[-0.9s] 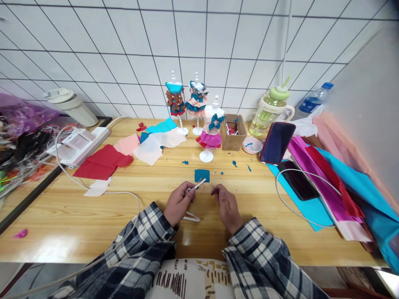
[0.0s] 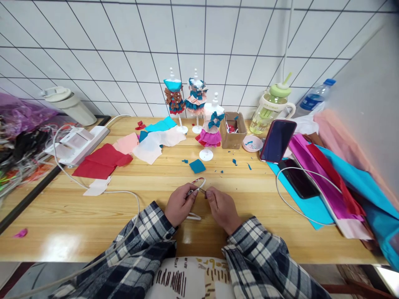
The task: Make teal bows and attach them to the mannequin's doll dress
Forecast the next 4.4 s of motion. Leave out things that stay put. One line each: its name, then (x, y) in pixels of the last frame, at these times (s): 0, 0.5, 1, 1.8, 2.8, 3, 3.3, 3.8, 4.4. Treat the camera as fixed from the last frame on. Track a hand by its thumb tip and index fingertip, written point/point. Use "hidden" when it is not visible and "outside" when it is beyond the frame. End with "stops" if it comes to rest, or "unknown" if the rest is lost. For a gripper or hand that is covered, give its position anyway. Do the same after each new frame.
teal fabric piece: (198, 166) (198, 166) (198, 166) (198, 166) (198, 166) (198, 166) (198, 166) (200, 168) (205, 183)
black-handled thread snips: (204, 192) (205, 193) (205, 194) (205, 194) (213, 188) (228, 180) (240, 183) (243, 185) (248, 188)
coil of thin white wire: (197, 185) (193, 183) (190, 182) (190, 181) (192, 180) (175, 169) (160, 163) stops
left hand: (197, 191)/(198, 192) (196, 193)/(197, 191) (196, 193)/(195, 190) (196, 193)/(195, 189) (192, 187)/(193, 185) (178, 177)/(180, 172) (163, 172)/(162, 162) (199, 181)/(202, 178) (198, 191)/(202, 189)
right hand: (208, 192)/(206, 199) (205, 193)/(206, 199) (205, 193)/(207, 201) (203, 193)/(206, 200) (212, 188)/(213, 196) (229, 181)/(230, 180) (239, 184)/(242, 182) (226, 185)/(226, 180) (213, 189)/(208, 187)

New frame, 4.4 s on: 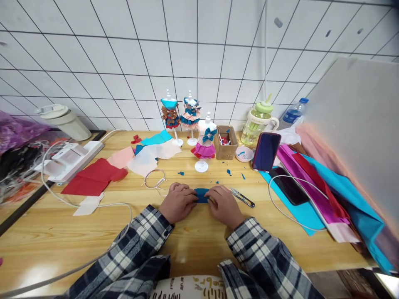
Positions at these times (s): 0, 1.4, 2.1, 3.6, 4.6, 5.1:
right hand: (210, 201)/(205, 199) (203, 202)/(204, 204) (203, 202)/(204, 203) (203, 202)/(203, 201) (227, 194)/(226, 188) (235, 194)/(232, 186)

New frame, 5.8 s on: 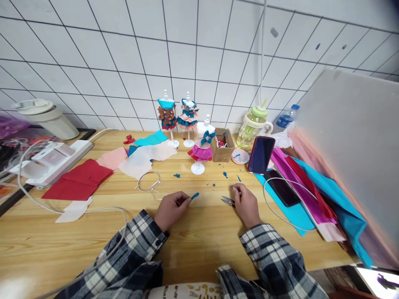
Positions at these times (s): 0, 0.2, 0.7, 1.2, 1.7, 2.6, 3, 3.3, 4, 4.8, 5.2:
teal fabric piece: (195, 196) (193, 191) (195, 191) (197, 193) (193, 192) (198, 210) (190, 189) (193, 190) (195, 195) (193, 195) (197, 206)
left hand: (191, 200)/(190, 204) (190, 194)/(189, 200) (191, 195)/(193, 197) (192, 199)/(194, 198) (189, 194)/(190, 196) (188, 204)/(193, 205) (187, 193)/(187, 197) (188, 195)/(189, 198) (191, 199)/(193, 199) (188, 197)/(190, 198) (188, 204)/(193, 203)
right hand: (235, 189)/(233, 188) (220, 191)/(216, 191) (195, 198)/(193, 198) (196, 197)/(195, 200) (195, 199)/(192, 197) (196, 204)/(195, 203) (198, 201)/(194, 202) (192, 199)/(193, 201) (193, 199)/(193, 201) (195, 200)/(193, 198) (193, 205)/(193, 204)

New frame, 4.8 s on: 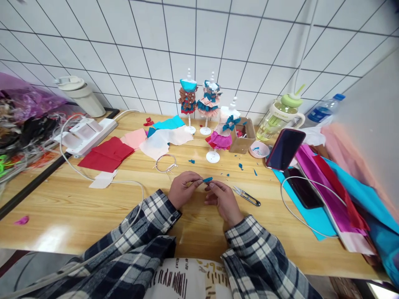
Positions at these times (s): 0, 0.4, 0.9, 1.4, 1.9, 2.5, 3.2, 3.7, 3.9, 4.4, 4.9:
teal fabric piece: (207, 180) (210, 191) (213, 209) (200, 193) (206, 182) (210, 184) (210, 182) (208, 187) (216, 186) (212, 189) (205, 188)
left hand: (203, 181)/(205, 182) (202, 188)/(207, 188) (208, 206)/(210, 209) (203, 196)/(203, 198) (204, 185)/(202, 192) (206, 188)/(205, 191) (204, 187)/(203, 190) (204, 189)/(205, 185) (211, 188)/(213, 183) (210, 189)/(211, 191) (207, 190)/(212, 184)
right hand: (209, 185)/(206, 184) (207, 190)/(206, 189) (211, 202)/(208, 204) (208, 193)/(209, 196) (211, 197)/(205, 194) (206, 189)/(206, 186) (209, 188)/(210, 179) (212, 188)/(214, 187) (212, 189)/(214, 187) (216, 184)/(214, 182) (214, 189)/(212, 189)

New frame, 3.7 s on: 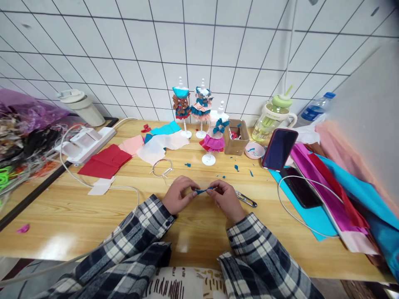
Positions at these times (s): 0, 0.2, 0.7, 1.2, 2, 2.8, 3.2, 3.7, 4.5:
teal fabric piece: (203, 190) (210, 188) (207, 192) (200, 191) (207, 180) (201, 178) (205, 180) (205, 181) (208, 185)
black-handled thread snips: (245, 199) (245, 199) (245, 199) (245, 199) (241, 195) (220, 186) (212, 187) stops
left hand: (198, 192)/(200, 188) (204, 191)/(207, 186) (204, 192)/(205, 194) (202, 193)/(207, 186) (205, 182)/(206, 185) (202, 179)/(201, 180) (206, 181)/(205, 182) (206, 181)/(205, 183) (207, 186)/(207, 187)
right hand: (206, 191)/(209, 190) (206, 191)/(209, 190) (210, 187)/(209, 184) (209, 192)/(207, 192) (245, 193)/(247, 196) (215, 186)/(211, 180) (213, 190)/(211, 193) stops

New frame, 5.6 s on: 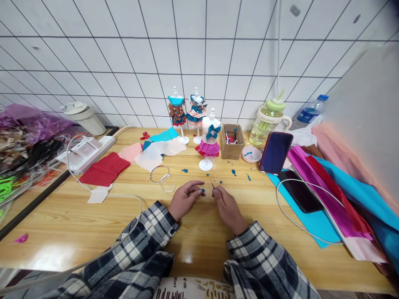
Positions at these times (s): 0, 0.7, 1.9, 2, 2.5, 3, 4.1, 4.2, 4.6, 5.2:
teal fabric piece: (203, 193) (202, 205) (200, 187) (200, 186) (204, 192) (205, 191) (200, 198) (200, 197) (200, 196) (200, 191)
black-handled thread snips: (214, 189) (214, 194) (212, 193) (208, 195) (208, 196) (210, 195) (214, 197) (216, 193) (213, 197) (220, 195)
left hand: (203, 191)/(203, 184) (199, 205)/(197, 174) (199, 190)/(199, 191) (199, 190)/(199, 191) (202, 194)/(201, 195) (203, 196)/(204, 193) (203, 201)/(205, 189) (203, 201)/(204, 186) (201, 199)/(203, 197) (198, 192)/(199, 197)
right hand: (213, 191)/(211, 197) (209, 201)/(206, 202) (216, 191)/(211, 199) (212, 194)/(209, 203) (208, 196)/(207, 201) (208, 196)/(207, 202) (207, 197)/(205, 195) (207, 197)/(206, 191) (207, 197)/(206, 198) (230, 187)/(229, 182)

